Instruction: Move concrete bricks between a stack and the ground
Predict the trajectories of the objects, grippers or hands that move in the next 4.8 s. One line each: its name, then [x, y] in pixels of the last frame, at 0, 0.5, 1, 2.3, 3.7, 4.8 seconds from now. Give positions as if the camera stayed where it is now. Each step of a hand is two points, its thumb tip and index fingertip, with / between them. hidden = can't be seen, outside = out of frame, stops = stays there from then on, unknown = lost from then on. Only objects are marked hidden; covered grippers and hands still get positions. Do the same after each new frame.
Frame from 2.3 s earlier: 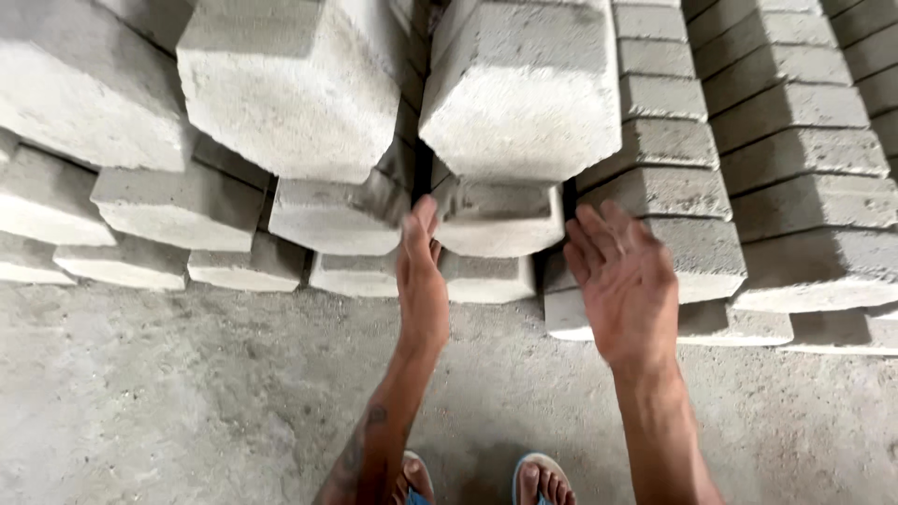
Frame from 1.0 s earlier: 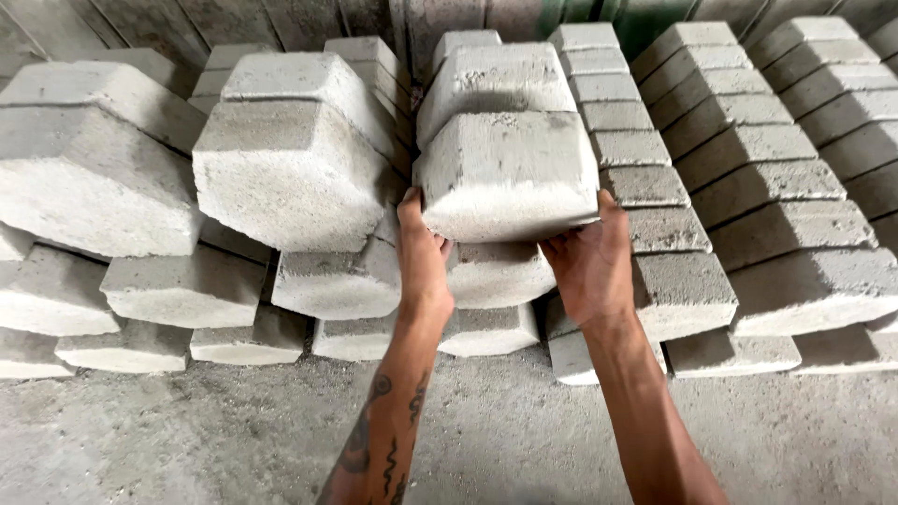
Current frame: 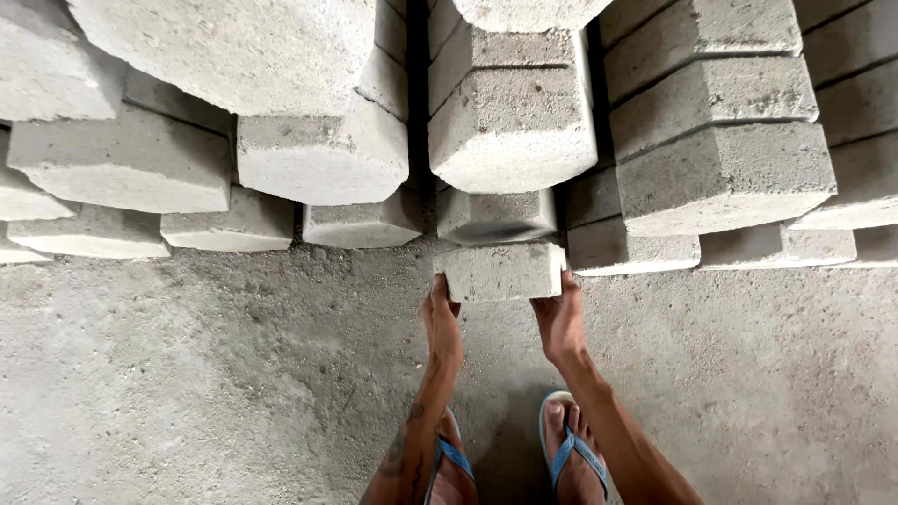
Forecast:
hexagonal concrete brick: [501, 272] [496, 261] [497, 258] [494, 253] [497, 253] [526, 288]
hexagonal concrete brick: [528, 13] [528, 13] hidden hidden hidden outside
left hand: [437, 283]/[444, 279] [436, 273]/[448, 274] [436, 271]/[446, 269] [436, 256]/[440, 247] [439, 254]/[452, 262] outside
right hand: [569, 276]/[548, 262] [565, 270]/[541, 261] [563, 267]/[546, 255] [561, 253]/[548, 247] [564, 261]/[555, 268] outside

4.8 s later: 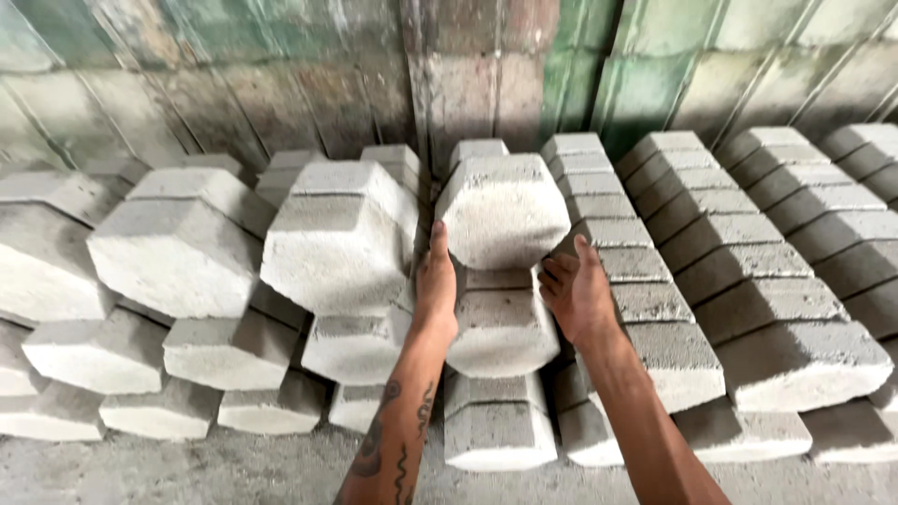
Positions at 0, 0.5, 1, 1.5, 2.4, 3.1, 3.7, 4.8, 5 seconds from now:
hexagonal concrete brick: [502, 212] [510, 210] [511, 213] [515, 249] [508, 395] [506, 380] stops
left hand: [444, 215]/[430, 248] [441, 186]/[439, 222] [455, 201]/[450, 231] [451, 237]/[441, 258] [451, 406]/[458, 393] [450, 383]/[456, 378] [443, 382]/[455, 381] [491, 424]/[471, 403] [490, 425]/[460, 398]
right hand: [577, 237]/[560, 257] [586, 187]/[558, 222] [581, 203]/[568, 236] [603, 260]/[577, 262] [586, 401]/[573, 403] [580, 382]/[568, 404] [583, 371]/[560, 384] [531, 436]/[542, 422] [524, 428]/[540, 415]

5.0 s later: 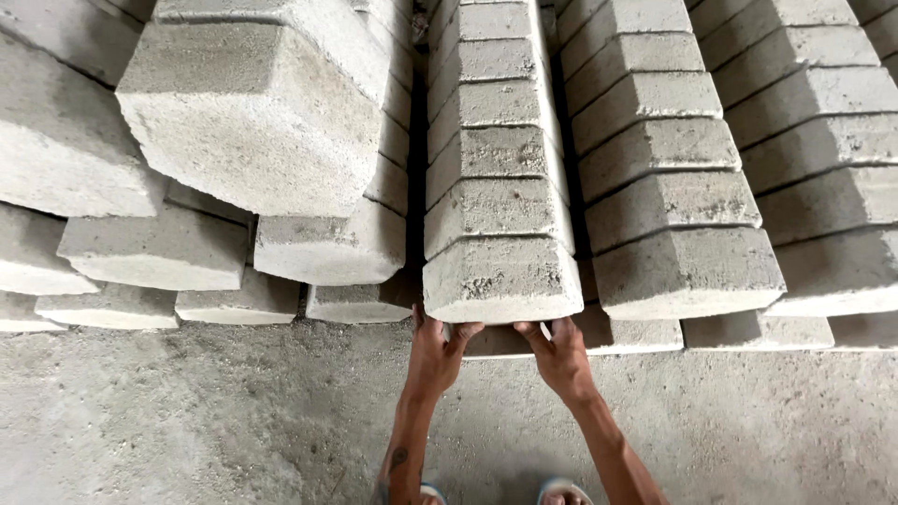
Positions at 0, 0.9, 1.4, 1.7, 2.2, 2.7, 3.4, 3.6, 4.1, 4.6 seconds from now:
hexagonal concrete brick: [250, 121] [250, 121] [250, 121] [250, 121] [250, 121] [250, 121] [250, 121] [240, 111] [211, 141] [295, 345]
left hand: [481, 323]/[447, 290] [493, 321]/[468, 324] [488, 330]/[466, 334] [396, 353]/[413, 325] [352, 356]/[366, 332] [212, 341]/[253, 320] [45, 170]/[157, 181] [65, 133]/[164, 153] [76, 154]/[167, 171] [202, 355]/[234, 384]
right hand: [519, 323]/[536, 306] [554, 319]/[543, 331] [547, 349]/[555, 319] [466, 370]/[450, 408] [391, 338]/[381, 366] [308, 313]/[303, 324] [321, 185]/[371, 175] [356, 150]/[379, 166] [274, 147]/[318, 141] [381, 349]/[366, 333]

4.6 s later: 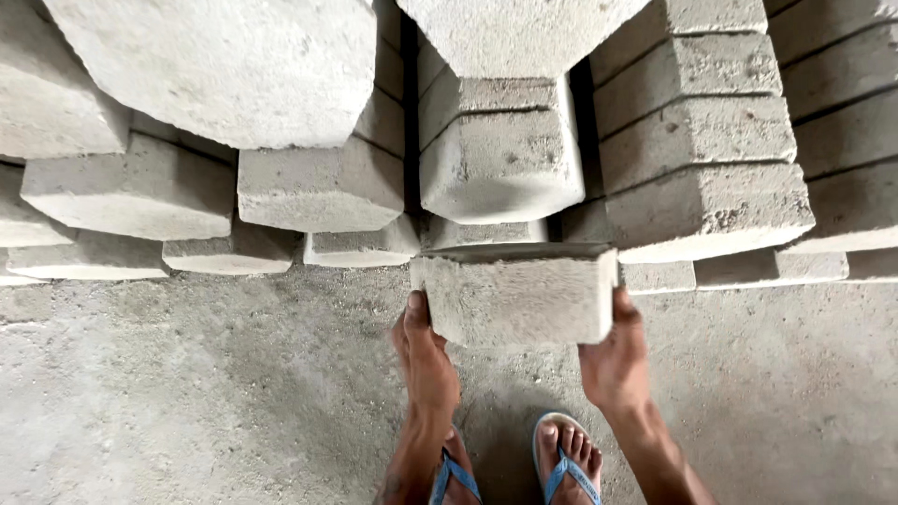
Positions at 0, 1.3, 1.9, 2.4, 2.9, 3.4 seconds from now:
hexagonal concrete brick: [516, 295] [498, 279] [497, 274] [494, 270] [497, 264] [503, 290]
left hand: [407, 308]/[428, 336] [440, 283]/[462, 301] [445, 266]/[443, 250] [468, 265]/[425, 251] [489, 264]/[425, 242] [456, 215]/[444, 175]
right hand: [622, 298]/[575, 279] [564, 284]/[543, 276] [559, 269]/[554, 265] [546, 268]/[558, 265] [528, 257]/[554, 254] [610, 229]/[644, 154]

